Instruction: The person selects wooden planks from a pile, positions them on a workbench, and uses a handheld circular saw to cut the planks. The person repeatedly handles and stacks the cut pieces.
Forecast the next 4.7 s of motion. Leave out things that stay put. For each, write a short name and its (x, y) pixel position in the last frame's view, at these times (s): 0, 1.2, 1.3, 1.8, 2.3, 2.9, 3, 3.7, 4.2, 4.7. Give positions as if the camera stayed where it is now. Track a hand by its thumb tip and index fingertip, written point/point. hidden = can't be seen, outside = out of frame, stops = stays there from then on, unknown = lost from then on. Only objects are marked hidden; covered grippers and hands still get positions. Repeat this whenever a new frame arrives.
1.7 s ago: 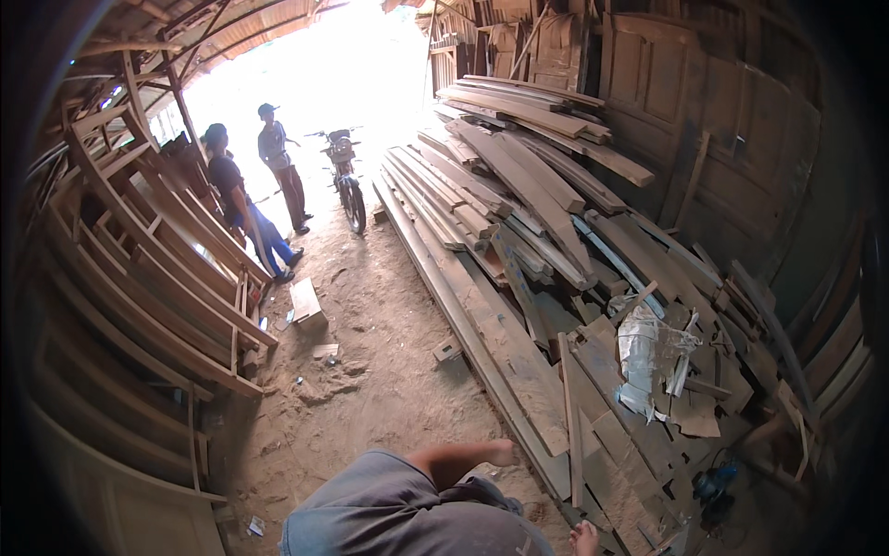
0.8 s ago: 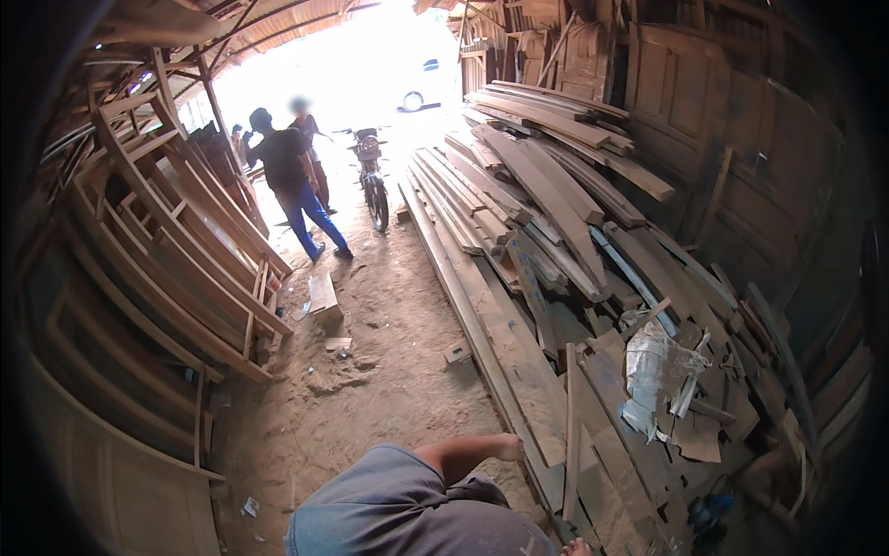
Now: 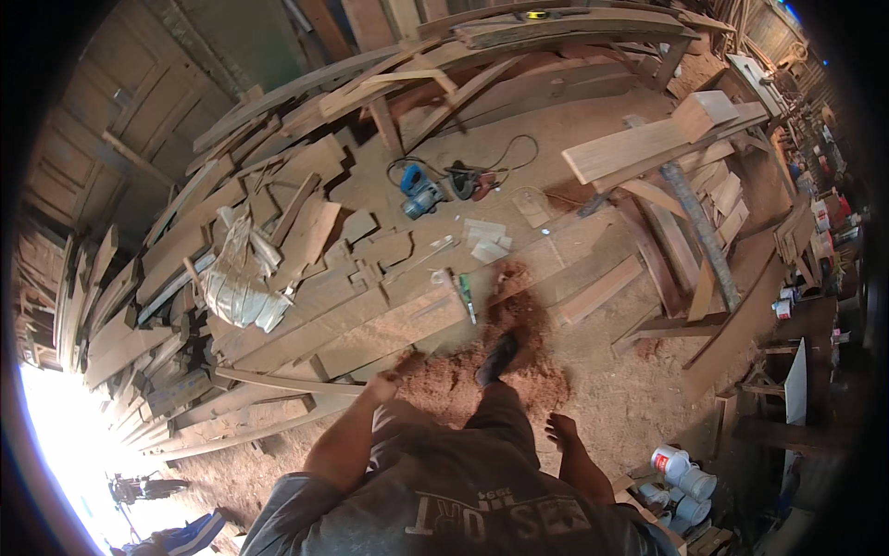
left hand: (404, 378)/(399, 374) (450, 188)/(446, 189) (473, 166)/(466, 166) (482, 94)/(479, 98) (475, 89)/(472, 89) (574, 78)/(570, 81) (600, 80)/(598, 82) (705, 113)/(704, 116) (719, 125)/(717, 131) (720, 128)/(715, 134)
right hand: (552, 411)/(550, 412) (631, 177)/(640, 179) (632, 156)/(649, 160) (625, 147)/(653, 153) (624, 150)/(659, 166) (610, 164)/(644, 186) (605, 171)/(640, 191) (633, 137)/(650, 167) (647, 129)/(669, 156) (653, 131)/(668, 156)

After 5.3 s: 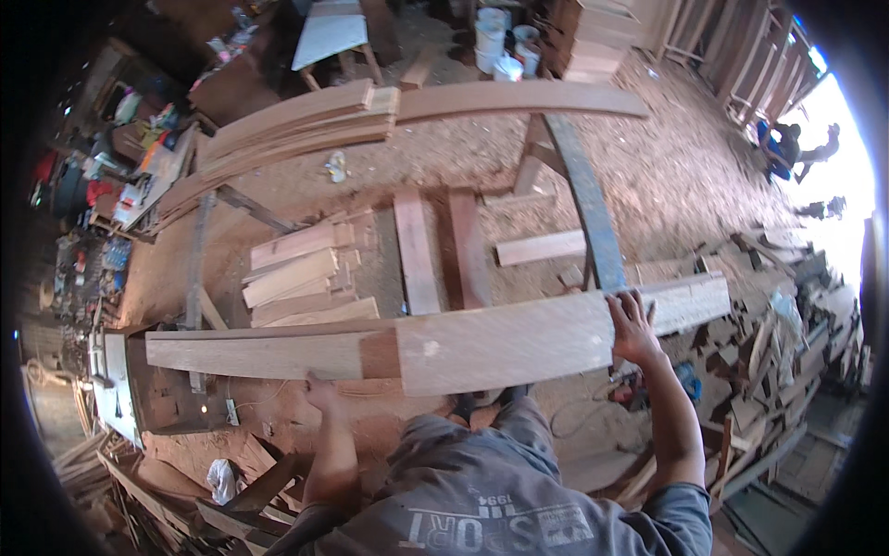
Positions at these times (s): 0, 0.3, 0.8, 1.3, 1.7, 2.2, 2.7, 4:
pair of light brown planks: (285, 114) (285, 114) (285, 114) (285, 114) (287, 120) (279, 129) (276, 169) (165, 213)
left hand: (305, 367)/(307, 363) (303, 370)/(305, 372) (293, 323)/(279, 320) (327, 334)/(312, 323) (327, 336)/(312, 321) (318, 323)/(305, 312) (261, 161)/(268, 165) (119, 204)/(138, 195)
right hand: (612, 346)/(613, 296) (615, 347)/(616, 294) (500, 169)/(504, 143) (383, 80)/(401, 87) (365, 96)/(385, 95) (364, 118)/(378, 115) (330, 185)/(343, 190) (728, 284)/(745, 210)

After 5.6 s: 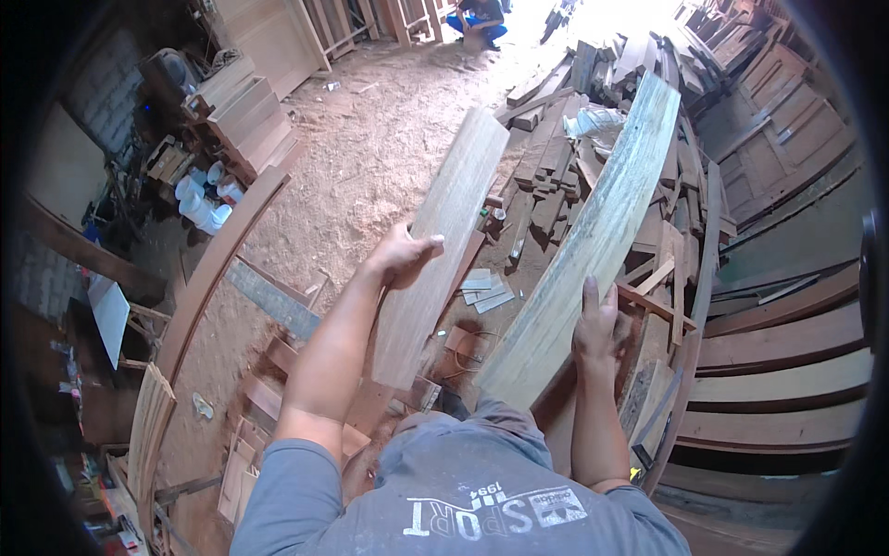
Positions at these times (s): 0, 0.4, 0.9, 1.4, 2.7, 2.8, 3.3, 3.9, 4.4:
pale greenish streaked plank: (600, 243) (561, 201) (513, 163) (484, 140) (404, 262) (416, 243) (411, 259) (348, 235) (350, 229)
pair of light brown planks: (439, 243) (435, 261) (437, 256) (424, 295) (424, 295) (424, 295) (424, 295) (419, 279) (425, 278)
left hand: (445, 238)/(434, 229) (428, 281)/(397, 264) (410, 297)/(388, 285) (372, 260)/(357, 255) (347, 350)/(357, 348) (368, 337)/(381, 344) (401, 296)/(360, 288) (339, 225)/(303, 240) (336, 227)/(299, 248)
right hand: (592, 280)/(592, 270) (560, 240)/(558, 238) (515, 211)/(511, 210) (494, 173)/(499, 170) (446, 254)/(418, 223) (449, 253)/(421, 221) (460, 239)/(428, 203) (441, 276)/(405, 248) (455, 264)/(420, 239)

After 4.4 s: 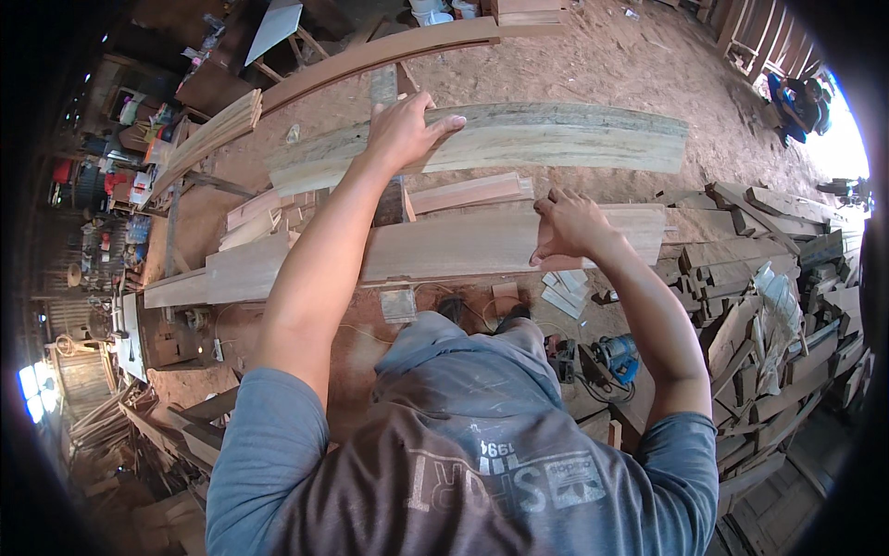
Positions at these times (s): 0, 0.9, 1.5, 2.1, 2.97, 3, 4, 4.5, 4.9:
pale greenish streaked plank: (479, 138) (518, 191) (505, 247) (384, 223) stops
pair of light brown planks: (507, 239) (545, 252) (575, 328) (520, 242) (475, 203) (473, 208) (614, 215) (600, 117) (693, 316)
single light brown plank: hidden hidden (571, 341) (500, 263) (452, 224) (450, 227) (435, 209) (408, 108) (512, 107)
left hand: (468, 124)/(427, 110) (508, 176)/(474, 160) (495, 231)/(488, 208) (431, 235)/(480, 225) (403, 179)/(471, 164) (400, 178)/(470, 160) (319, 152)/(405, 111) (324, 38)/(431, 19) (586, 9)/(588, 26)
right hand: (539, 259)/(540, 206) (559, 263)/(562, 245) (624, 362)/(641, 333) (568, 274)/(567, 277) (505, 299)/(545, 216) (500, 302)/(544, 218) (627, 241)/(589, 213) (575, 284)/(640, 182) (591, 396)/(733, 278)

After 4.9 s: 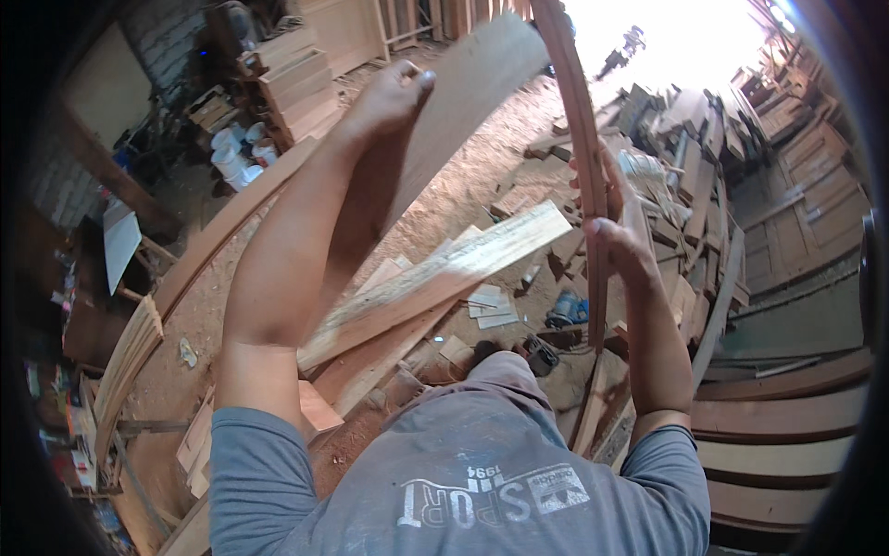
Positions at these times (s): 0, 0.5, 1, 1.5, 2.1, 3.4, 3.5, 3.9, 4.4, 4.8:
pale greenish streaked plank: (438, 278) (438, 278) (438, 278) (438, 278) (461, 194) (557, 188) (564, 185) (557, 183) (550, 193) (542, 195)
pair of light brown planks: (586, 153) (598, 160) (495, 209) (482, 261) (487, 263) (480, 260) (483, 255) (483, 255) (481, 256) (477, 260)
single light brown plank: (410, 160) (457, 273) (457, 265) hidden hidden (477, 254) (479, 250) (479, 250) (477, 250) (473, 254)
left hand: (431, 72)/(430, 84) (503, 227)/(494, 227) (506, 278)/(496, 268) (454, 279)/(421, 257) (442, 294)/(412, 275) (443, 291)/(426, 263) (444, 290)/(429, 262) (443, 290)/(427, 262) (434, 295)/(418, 267) (431, 295)/(419, 265)
right hand: (588, 222)/(589, 142) (625, 238)/(627, 186) (554, 245)/(529, 187) (522, 260)/(491, 214) (558, 207)/(555, 223) (577, 213)/(544, 208) (582, 214)/(551, 205) (579, 213)/(548, 204) (576, 216)/(544, 208) (574, 219)/(540, 213)

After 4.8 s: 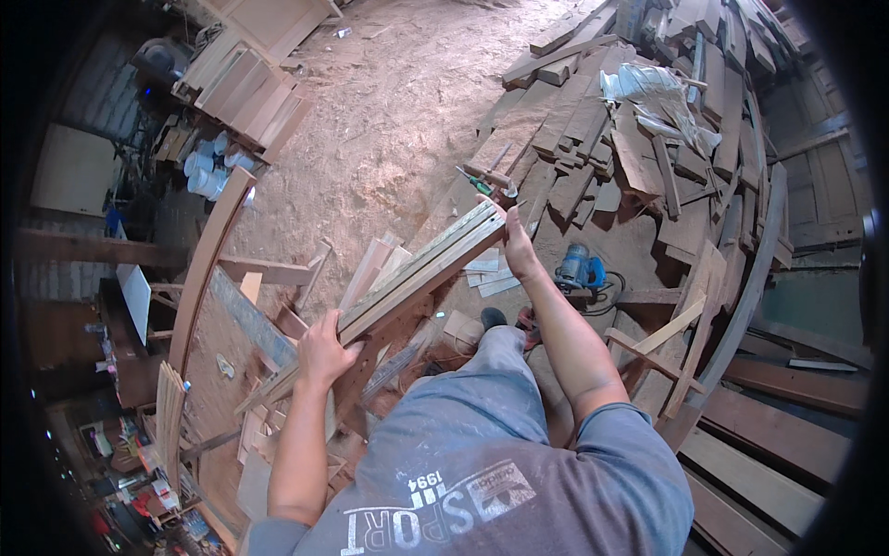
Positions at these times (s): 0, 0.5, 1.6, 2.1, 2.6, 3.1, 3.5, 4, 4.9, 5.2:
pale greenish streaked plank: (369, 300) (359, 308) (335, 328) (354, 316) (344, 311) (291, 367) (257, 404) (265, 408) (282, 416) (282, 416)
pair of light brown planks: (399, 295) (384, 304) (370, 325) (376, 313) (366, 309) (376, 303) (387, 305) (410, 293) stops
single light brown plank: (393, 289) (386, 296) (376, 314) (385, 306) (373, 296) hidden hidden hidden hidden hidden
braced wooden try square: (665, 345) (665, 345) (665, 345) (665, 345) (665, 345) (665, 345) (665, 345) (665, 345) (668, 335) (585, 302)
left hand: (361, 342)/(340, 315) (364, 341)/(343, 314) (363, 349)/(341, 324) (353, 353)/(328, 335) (349, 345)/(320, 323) (346, 340)/(335, 316) (359, 339)/(341, 315) (364, 322)/(339, 284) (370, 316)/(335, 285) (355, 302)/(332, 273)
right hand: (525, 205)/(485, 196) (528, 200)/(486, 193) (532, 194)/(501, 198) (537, 201)/(497, 200) (515, 189)/(489, 191) (461, 169)/(495, 192) (476, 178)/(501, 191) (529, 220)/(538, 217) (673, 384)/(686, 383) (609, 357)/(623, 327)

